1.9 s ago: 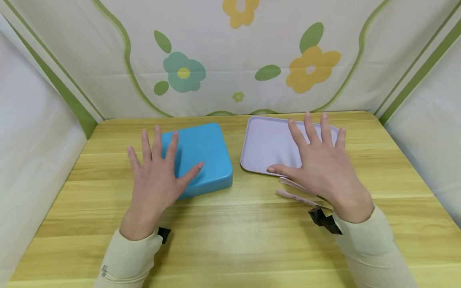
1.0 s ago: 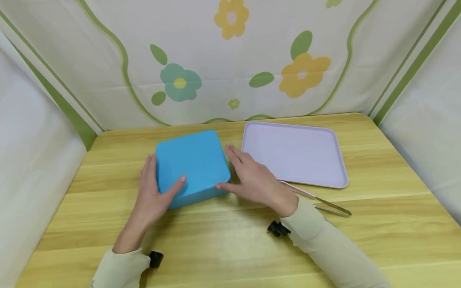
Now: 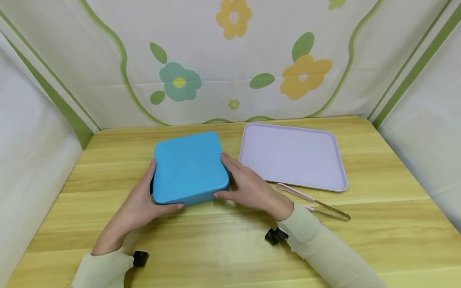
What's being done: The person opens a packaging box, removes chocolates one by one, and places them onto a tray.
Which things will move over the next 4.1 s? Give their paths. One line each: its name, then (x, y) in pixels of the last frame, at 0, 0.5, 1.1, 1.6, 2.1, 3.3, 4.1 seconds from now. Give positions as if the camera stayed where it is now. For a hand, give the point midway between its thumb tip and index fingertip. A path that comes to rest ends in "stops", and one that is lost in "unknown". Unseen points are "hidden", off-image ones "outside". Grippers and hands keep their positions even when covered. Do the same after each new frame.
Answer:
blue square tin lid: (190, 167) (191, 167) (190, 167) (189, 168) (188, 168) (185, 166) (178, 144)
left hand: (165, 180) (165, 179) (165, 179) (164, 181) (162, 181) (155, 176) (135, 156)

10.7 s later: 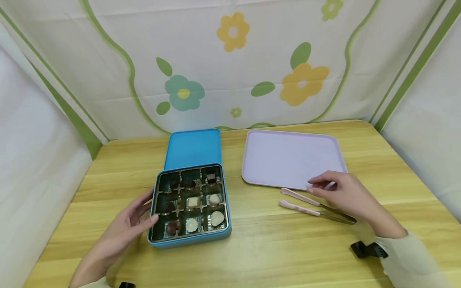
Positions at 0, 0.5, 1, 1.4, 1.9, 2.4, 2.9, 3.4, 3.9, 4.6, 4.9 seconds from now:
pink-tipped metal tongs: (318, 207) (318, 207) (316, 200) (315, 201) (316, 206) (316, 207) (305, 193) (284, 180) (255, 171) (238, 171) (233, 170)
left hand: (153, 203) (157, 214) stops
right hand: (309, 187) (325, 200) (322, 202) (322, 209) (324, 216) (322, 216) (315, 200) (292, 183) (262, 175) (241, 174) (235, 171)

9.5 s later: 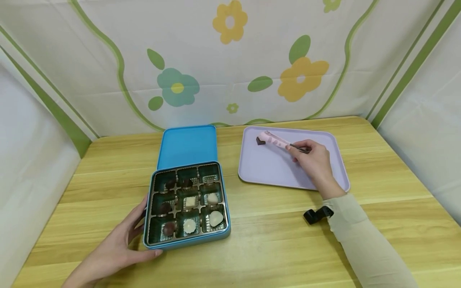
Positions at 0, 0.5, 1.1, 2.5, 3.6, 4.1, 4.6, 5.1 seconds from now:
pink-tipped metal tongs: (286, 146) (287, 145) (284, 146) (266, 148) (243, 177) (238, 181) (229, 188) (240, 179)
right hand: (290, 146) (292, 146) (289, 148) (269, 151) (248, 180) (240, 185) (227, 192) (243, 183)

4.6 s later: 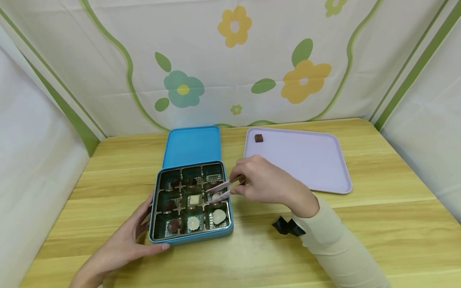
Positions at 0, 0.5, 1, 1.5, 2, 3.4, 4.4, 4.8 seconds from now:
pink-tipped metal tongs: (232, 186) (243, 178) (230, 187) (229, 188) (235, 179) (266, 165) (286, 156) (287, 155)
round white chocolate: (216, 197) (216, 197) (216, 197) (214, 196) (212, 195) (234, 168) (262, 159) (262, 159)
right hand: (230, 190) (245, 182) (231, 190) (231, 190) (237, 181) (271, 167) (292, 156) (292, 155)

